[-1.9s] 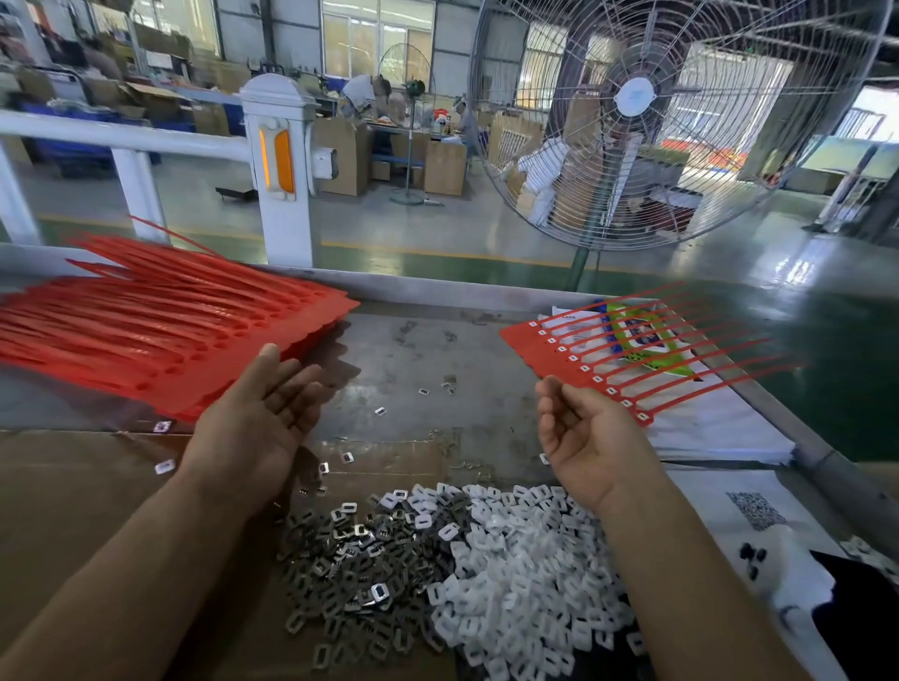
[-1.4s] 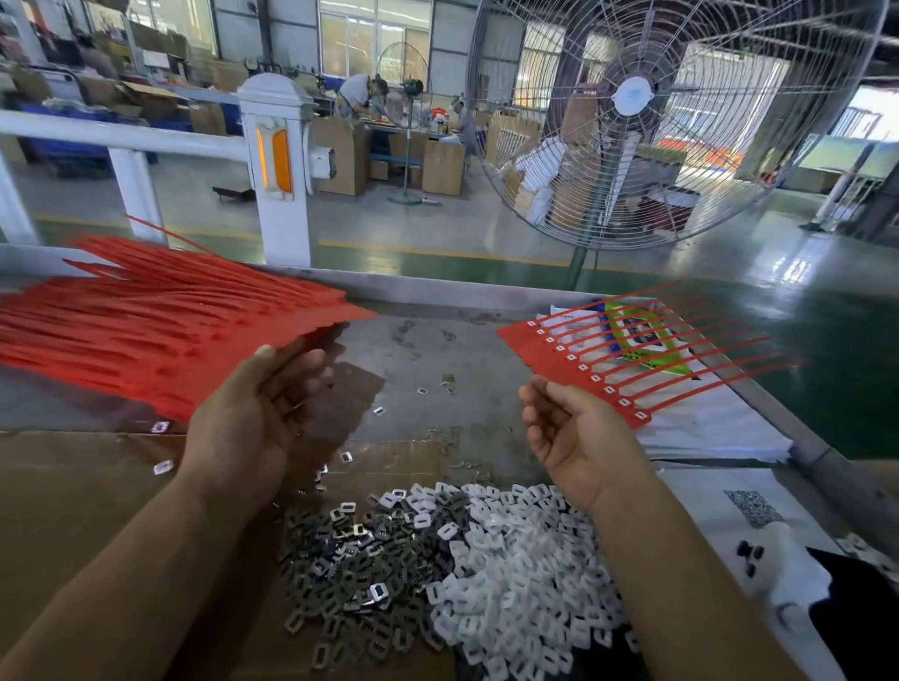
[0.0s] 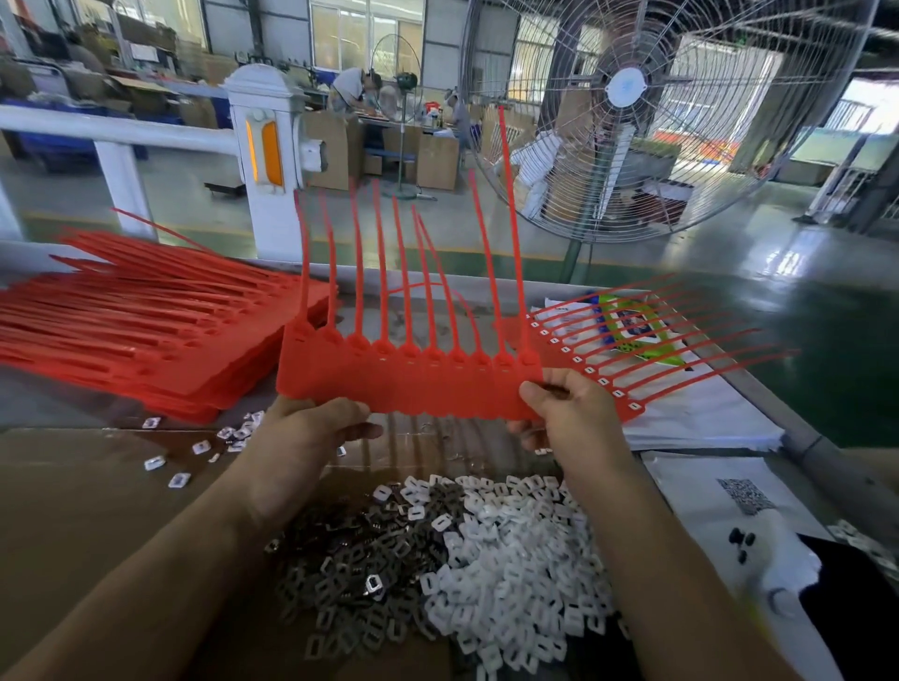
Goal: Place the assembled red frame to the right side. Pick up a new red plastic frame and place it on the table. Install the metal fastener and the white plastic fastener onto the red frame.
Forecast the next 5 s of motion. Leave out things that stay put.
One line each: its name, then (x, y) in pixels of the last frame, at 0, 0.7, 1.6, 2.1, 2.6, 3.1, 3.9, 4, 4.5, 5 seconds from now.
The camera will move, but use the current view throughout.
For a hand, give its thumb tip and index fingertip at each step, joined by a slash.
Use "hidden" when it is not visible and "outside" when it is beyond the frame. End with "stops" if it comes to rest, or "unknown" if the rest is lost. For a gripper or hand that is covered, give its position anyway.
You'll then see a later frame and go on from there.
red plastic seal frame: (409, 348) (438, 331) (434, 415) (431, 418) (431, 421) (412, 416) stops
left hand: (367, 406)/(374, 393) (336, 361)/(337, 319) (358, 433)/(348, 390) (353, 437)/(350, 400) (357, 439)/(358, 406) (368, 412)/(369, 397) (410, 441)/(413, 419) (409, 438)/(409, 421) (410, 432)/(407, 422) (410, 427)/(406, 419)
right hand: (524, 386)/(523, 377) (558, 361)/(553, 352) (543, 429)/(561, 439) (396, 522)/(407, 493) (382, 543)/(378, 529) (394, 468)/(395, 476) (419, 418)/(415, 433) (414, 420)/(413, 438) (414, 418)/(405, 441) (420, 415)/(408, 430)

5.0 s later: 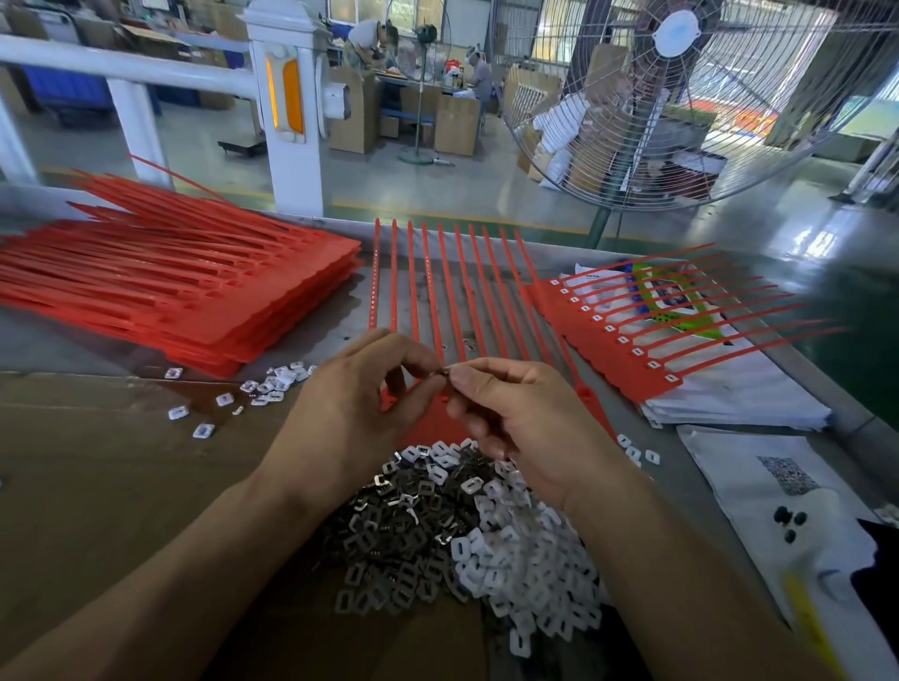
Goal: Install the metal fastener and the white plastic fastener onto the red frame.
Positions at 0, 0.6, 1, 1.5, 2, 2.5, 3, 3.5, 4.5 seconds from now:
small metal fastener: (442, 372) (440, 370) (377, 374) (370, 390) (368, 390) hidden hidden hidden hidden
small metal fastener: hidden (447, 370) (473, 371) (470, 377) (459, 383) (441, 380) (396, 389) (394, 390) hidden
left hand: (443, 385)/(439, 377) (436, 379)/(436, 377) (382, 372)/(377, 370) (371, 384)/(371, 383) (365, 370)/(371, 365) (448, 390)/(443, 380) (395, 386)/(393, 383) (391, 387)/(394, 380) (449, 399)/(451, 378)
right hand: (452, 374)/(439, 389) (459, 369)/(443, 385) (483, 360)/(470, 375) (480, 367)/(467, 384) (467, 372)/(458, 383) (449, 371)/(438, 386) (476, 370)/(454, 363) (472, 376)/(452, 362) (456, 378)/(447, 384)

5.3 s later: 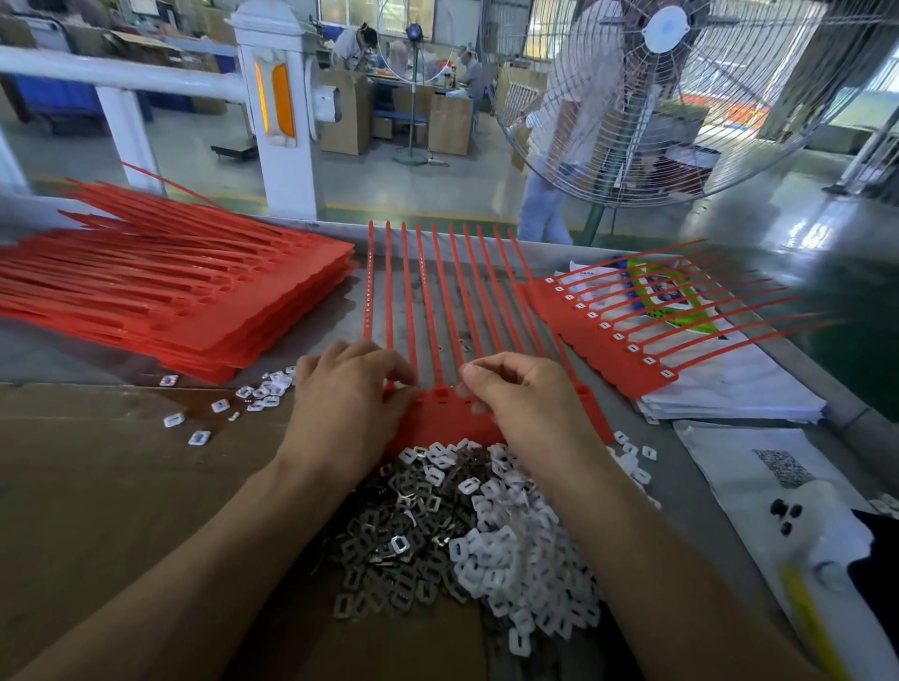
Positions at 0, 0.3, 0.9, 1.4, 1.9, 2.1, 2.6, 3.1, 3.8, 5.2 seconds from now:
left hand: (420, 383)/(414, 380) (420, 386)/(414, 383) (390, 388)/(424, 385) (400, 394)/(426, 382) (398, 402)/(424, 390) (398, 392)/(420, 374) (437, 392)/(437, 388) (396, 376)/(404, 371) (398, 404)/(392, 371) (398, 404)/(390, 372)
right hand: (466, 366)/(455, 377) (465, 367)/(453, 380) (448, 392)/(442, 396) (382, 521)/(373, 488) (399, 474)/(401, 473) (426, 401)/(423, 412) (447, 378)/(434, 393) (448, 364)/(450, 379) (434, 380)/(439, 393) (447, 387)/(433, 383)

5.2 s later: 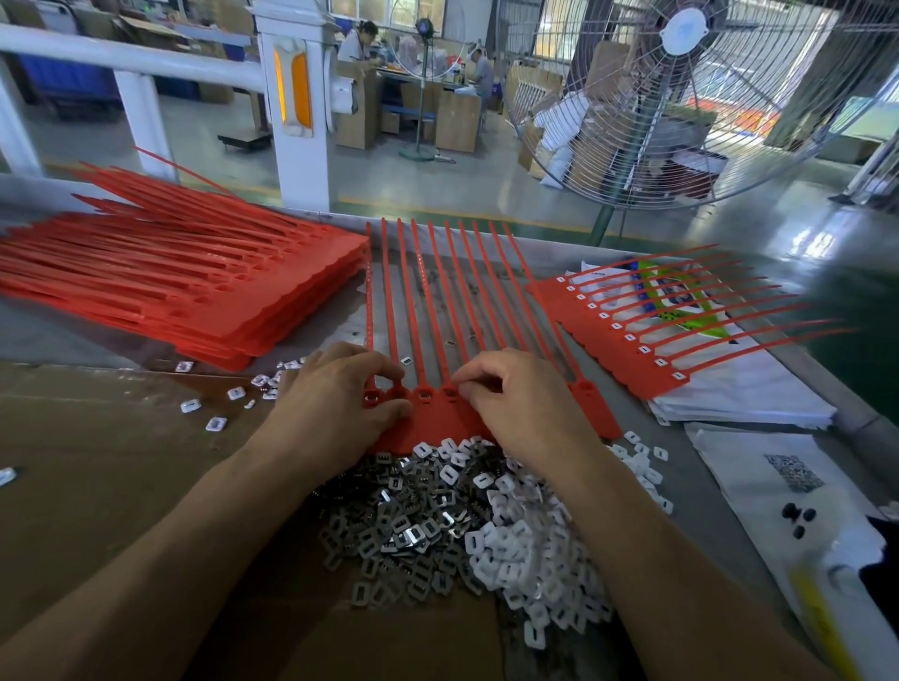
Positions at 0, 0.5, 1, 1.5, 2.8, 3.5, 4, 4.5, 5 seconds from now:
right hand: (462, 381)/(449, 377) (451, 397)/(441, 392) (402, 486)/(401, 475) (408, 453)/(411, 449) (472, 378)/(471, 382) (476, 372)/(470, 378) (408, 482)/(407, 464) (414, 466)/(420, 461) (428, 422)/(424, 428)

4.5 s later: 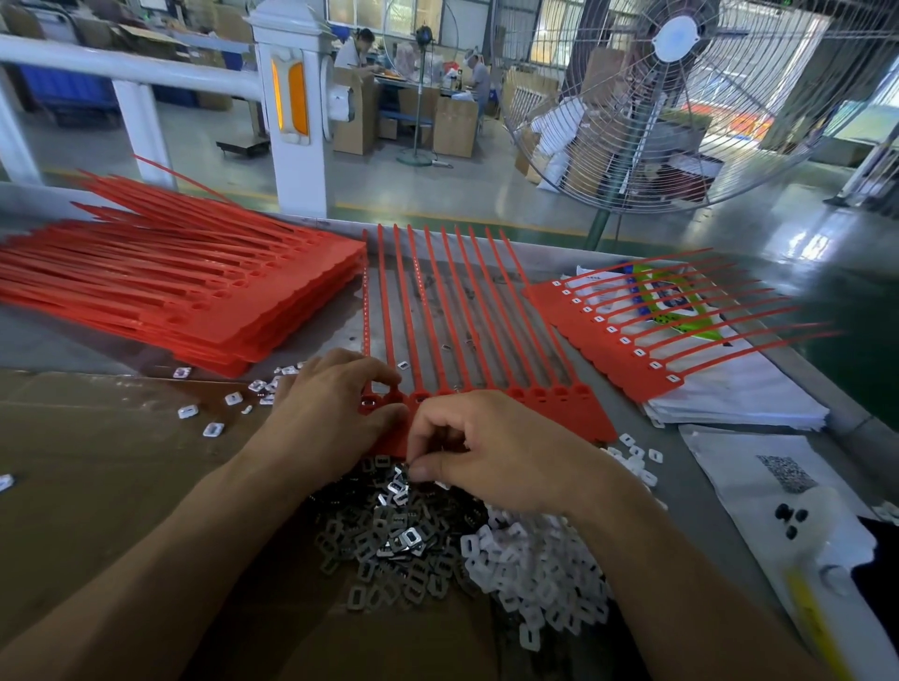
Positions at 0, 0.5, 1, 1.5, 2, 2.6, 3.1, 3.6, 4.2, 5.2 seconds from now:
right hand: (409, 471)/(415, 466) (424, 427)/(419, 432) (422, 428)/(408, 421) (420, 440)/(408, 432) (424, 416)/(418, 420) (480, 382)/(478, 385) (505, 374)/(496, 386) (494, 380)/(495, 390) (495, 375)/(494, 379) (414, 466)/(414, 462)

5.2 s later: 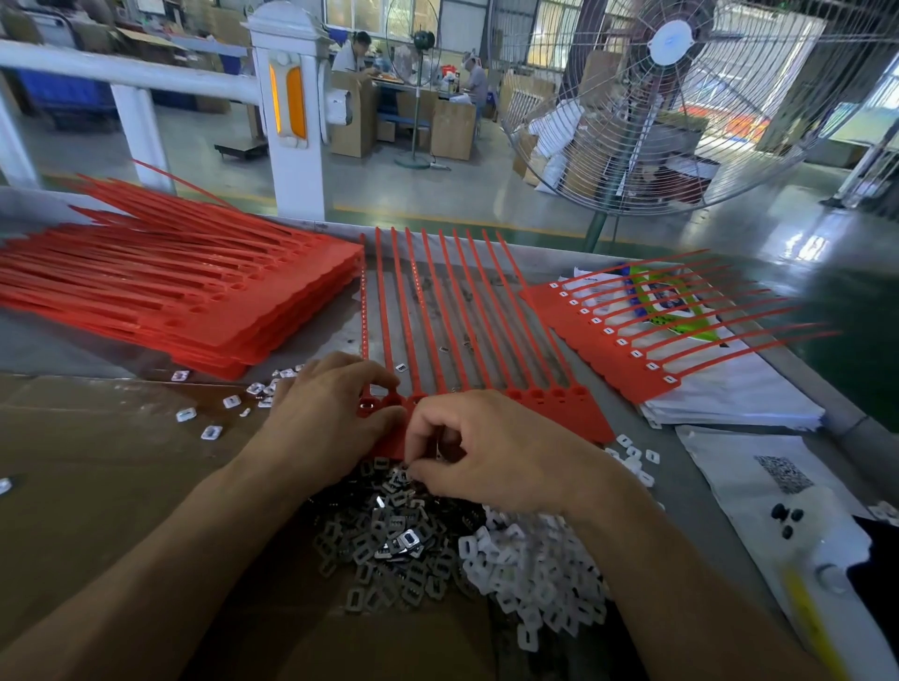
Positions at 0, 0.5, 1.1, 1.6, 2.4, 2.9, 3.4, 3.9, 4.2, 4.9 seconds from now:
small metal fastener: hidden hidden hidden hidden hidden hidden hidden hidden (508, 367) (537, 392)
right hand: (412, 468)/(412, 464) (437, 417)/(441, 420) (524, 380)/(517, 391) (525, 378)/(518, 391) (515, 379)/(518, 387) (435, 444)/(435, 441) (414, 499)/(416, 489) (459, 394)/(454, 393) (516, 366)/(509, 366) (541, 376)/(535, 389)

